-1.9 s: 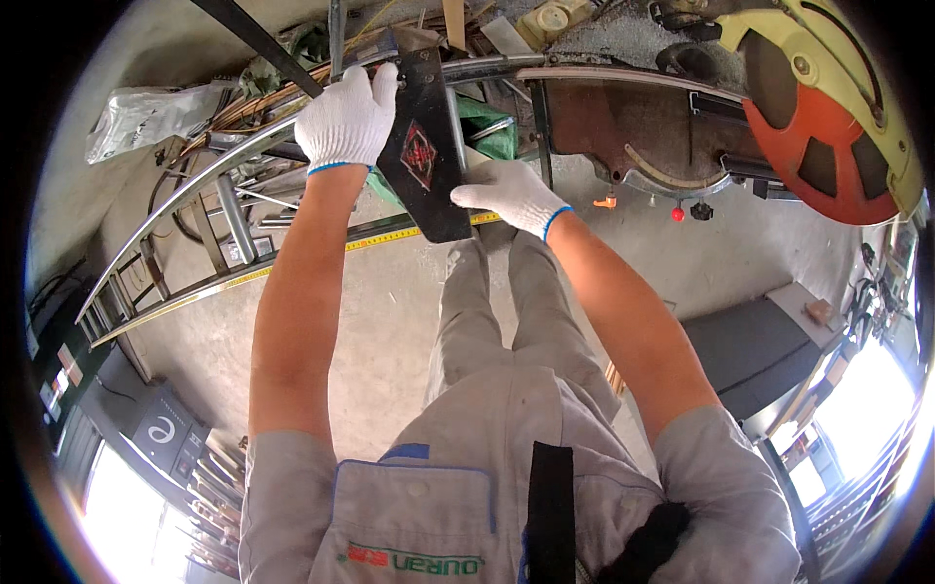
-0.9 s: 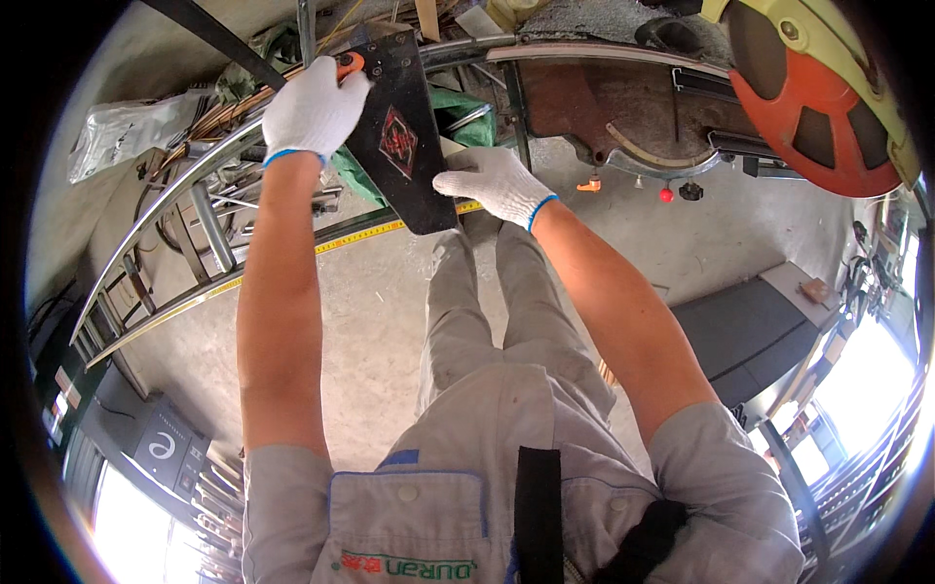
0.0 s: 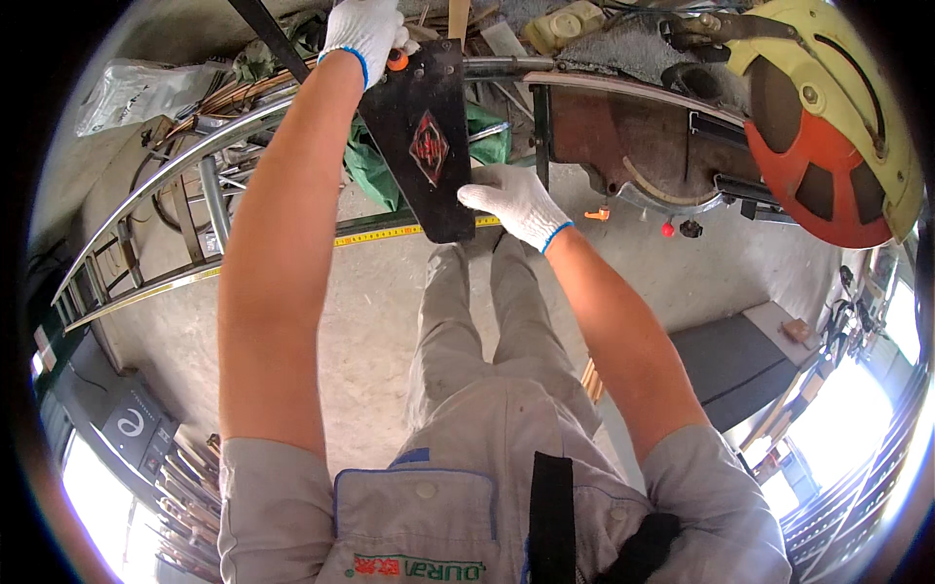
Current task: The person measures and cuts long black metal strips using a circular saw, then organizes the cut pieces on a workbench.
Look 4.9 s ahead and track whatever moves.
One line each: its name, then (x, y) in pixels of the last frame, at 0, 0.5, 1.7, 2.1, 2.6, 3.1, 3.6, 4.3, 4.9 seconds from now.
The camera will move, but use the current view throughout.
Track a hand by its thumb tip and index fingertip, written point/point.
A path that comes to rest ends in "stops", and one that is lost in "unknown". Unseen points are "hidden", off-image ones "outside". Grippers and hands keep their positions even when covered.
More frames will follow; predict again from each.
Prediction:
black metal stop plate with red logo and orange lever: (424, 142) (437, 134) (413, 120) stops
yellow circular saw head with orange guard and handle: (830, 117) (830, 117) (830, 117) (830, 117) (807, 128) (701, 122) (686, 118) (767, 124) (858, 143)
black metal strip: (717, 127) (717, 127) (626, 114) (644, 107) (651, 111) (767, 174) (789, 171) stops
left hand: outside/(394, 6) outside (568, 111)/(575, 122) (539, 99)/(554, 104) (537, 98)/(553, 105) (538, 102)/(548, 100) (531, 97)/(540, 100) (528, 84)/(539, 89) (663, 235)/(648, 251)
right hand: (467, 194)/(470, 191) (697, 162)/(693, 164) (613, 153)/(613, 156) unknown

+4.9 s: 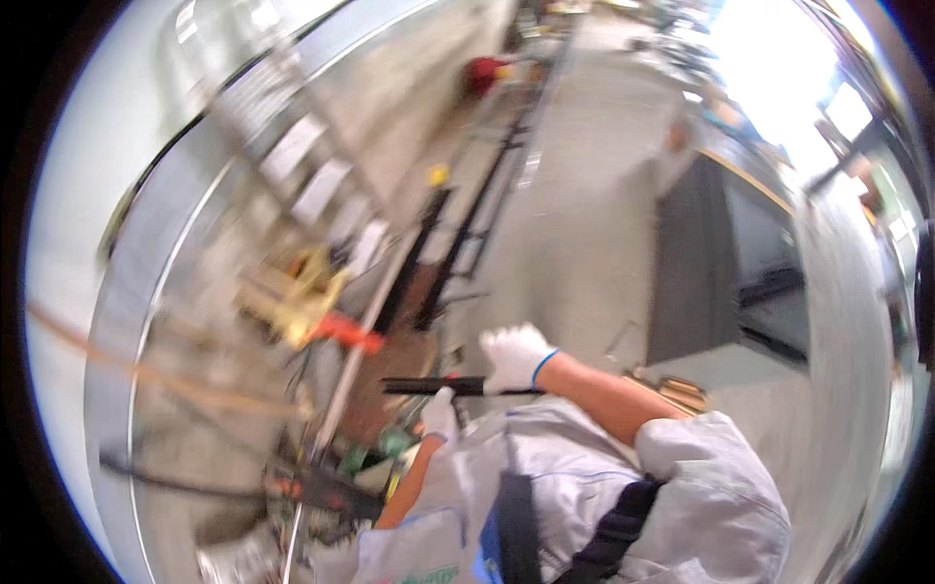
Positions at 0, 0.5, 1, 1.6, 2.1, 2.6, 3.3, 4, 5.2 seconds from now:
black metal strip: (412, 260) (412, 260) (412, 260) (404, 265) (420, 247) (747, 292) (785, 317) hidden hidden
short black metal strip: (453, 385) (683, 286) (772, 221) stops
long black metal strip: (479, 197) (479, 197) (479, 197) (479, 197) (479, 197) (479, 197) (479, 197) (471, 189) (488, 168)
left hand: (447, 389)/(457, 402) (506, 364)/(504, 366) (448, 422)/(444, 429) (399, 316)/(397, 316) (409, 292)/(402, 299) (669, 320)/(676, 304) (484, 378)/(477, 383) (428, 334)/(437, 335) (363, 447)/(373, 446)
right hand: (487, 379)/(495, 346) (671, 303)/(672, 306) (668, 294)/(668, 300) (613, 365)/(616, 366) (636, 363)/(637, 361) (686, 306)/(690, 317) (747, 312)/(761, 315) (481, 240)/(487, 245) (393, 341)/(400, 342)

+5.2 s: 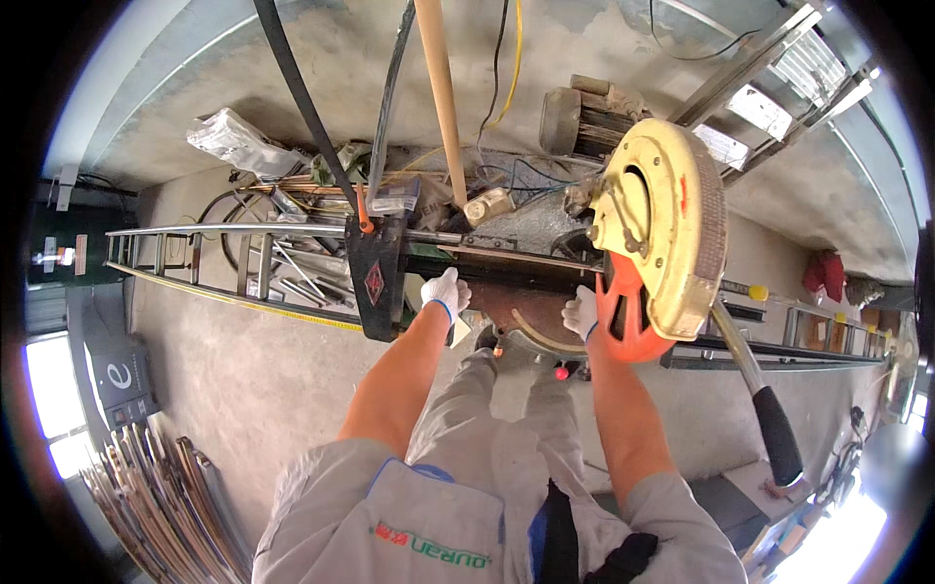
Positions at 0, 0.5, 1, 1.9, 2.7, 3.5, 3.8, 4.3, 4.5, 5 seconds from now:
yellow circular saw head with orange guard and handle: (660, 234) (660, 234) (657, 219) (588, 260) (622, 277) (647, 248) stops
black metal strip: (526, 273) (550, 273) (697, 303) (694, 313) (587, 280) stops
short black metal strip: hidden hidden hidden hidden hidden (666, 516) (680, 581) outside outside hidden
left hand: (453, 268)/(458, 281) (486, 261)/(487, 265) (474, 237)/(483, 243) (463, 230)/(473, 238) (485, 259)/(481, 256) (614, 449)/(606, 450) (602, 451)/(597, 447) (489, 354)/(481, 353) (452, 323)/(447, 318) (369, 234)/(365, 204)
right hand: (588, 282)/(587, 290) (616, 323)/(611, 319) (718, 389)/(730, 396) (589, 410)/(590, 412) (607, 440)/(615, 441) (590, 508)/(598, 500) (649, 529)/(646, 526) (651, 505)/(651, 503) (593, 426)/(589, 421) (507, 420)/(514, 415)

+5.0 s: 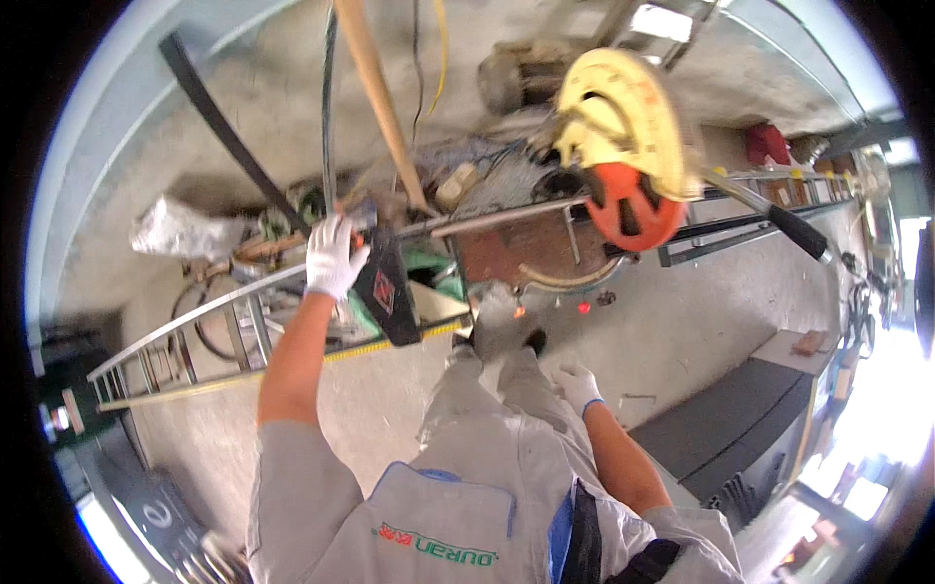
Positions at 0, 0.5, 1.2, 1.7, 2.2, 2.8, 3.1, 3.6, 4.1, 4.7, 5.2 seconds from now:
left hand: (362, 249)/(348, 222) (381, 229)/(356, 225) (378, 220)/(360, 236) (377, 221)/(357, 237) (376, 222)/(355, 237) (371, 225)/(350, 240) (371, 224)/(352, 239) (378, 221)/(358, 235) (376, 226)/(357, 237) (345, 193)/(349, 195) (371, 186)/(361, 199)
right hand: (556, 374)/(559, 368) (460, 314)/(463, 301) (421, 317)/(428, 311) (415, 318)/(425, 318) (434, 319)/(438, 316) (436, 316)/(443, 318) (437, 311)/(435, 312) (420, 320)/(430, 317) stops

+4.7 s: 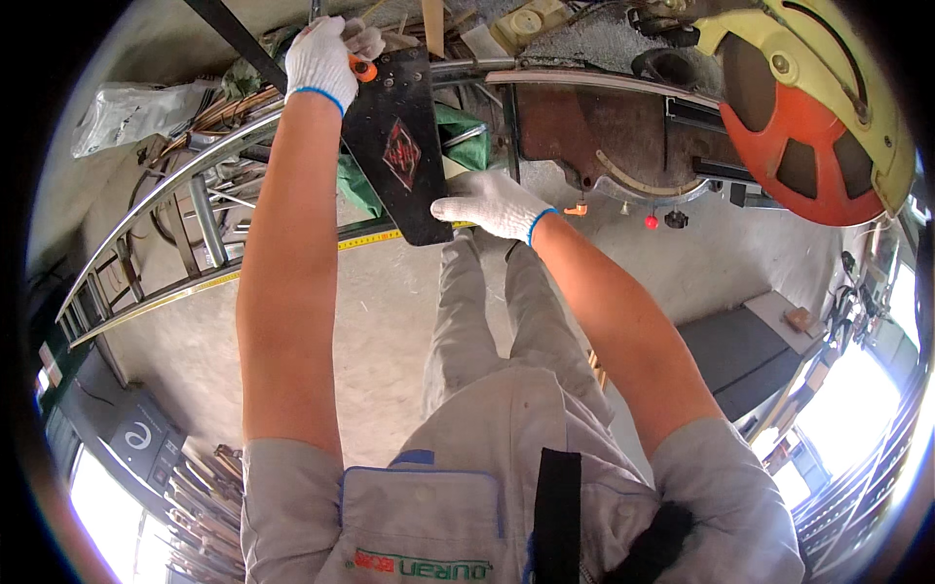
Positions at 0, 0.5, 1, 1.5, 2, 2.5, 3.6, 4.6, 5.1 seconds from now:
black metal stop plate with red logo and orange lever: (399, 149) (397, 152) (373, 141) stops
black metal strip: (694, 114) (694, 114) (694, 114) (715, 131) (565, 97) (583, 84) (650, 464) (679, 469) (679, 469)
left hand: (336, 19)/(341, 23) (381, 7)/(362, 24) (537, 137)/(536, 145) (594, 103)/(613, 114) (413, 102)/(442, 110) (471, 120)/(448, 117) (626, 244)/(615, 238) (640, 251)/(626, 245) (619, 267)/(603, 259)
right hand: (439, 210)/(446, 203) (437, 215)/(449, 208) (626, 244)/(626, 238) (691, 305)/(691, 300) (683, 282)/(680, 277) (654, 312)/(648, 308) (661, 458)/(651, 454) (696, 448)/(697, 458) (723, 410)/(721, 411)

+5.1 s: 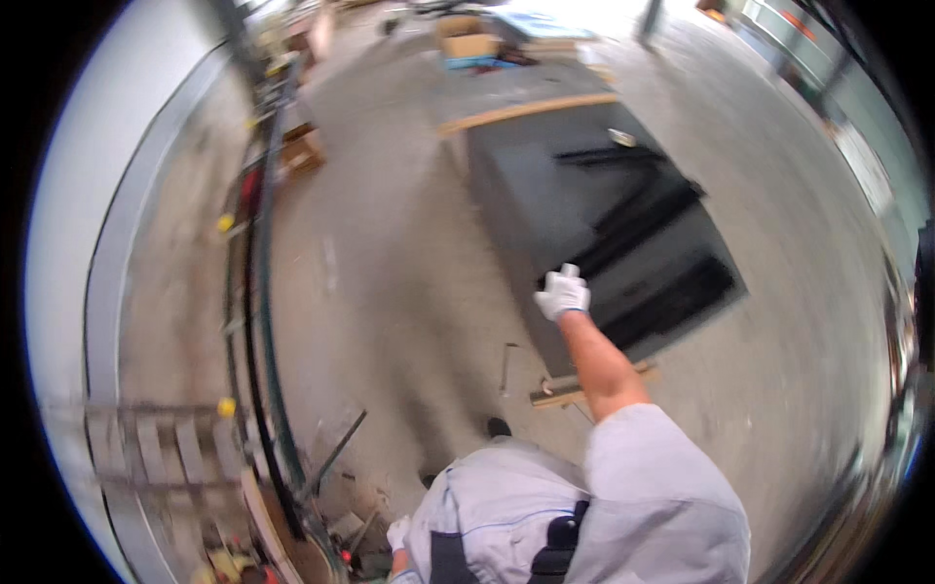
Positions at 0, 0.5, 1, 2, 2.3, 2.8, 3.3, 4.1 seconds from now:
long black metal strip: (251, 307) (251, 307) (251, 307) (298, 404) (296, 407) (290, 406) (271, 423) (270, 416)
left hand: (406, 512)/(408, 516) (417, 532)/(424, 534) (315, 481)/(326, 479) (298, 510)/(298, 506) (302, 512)/(309, 509) (295, 513)/(302, 509) (293, 510)/(298, 506) outside
right hand: (555, 293)/(562, 286) (461, 367)/(468, 345) (343, 397)/(342, 384) (262, 349)/(263, 351) (263, 359)/(271, 360) (260, 366)/(268, 366) (282, 478)/(295, 480) (288, 480)/(293, 481)

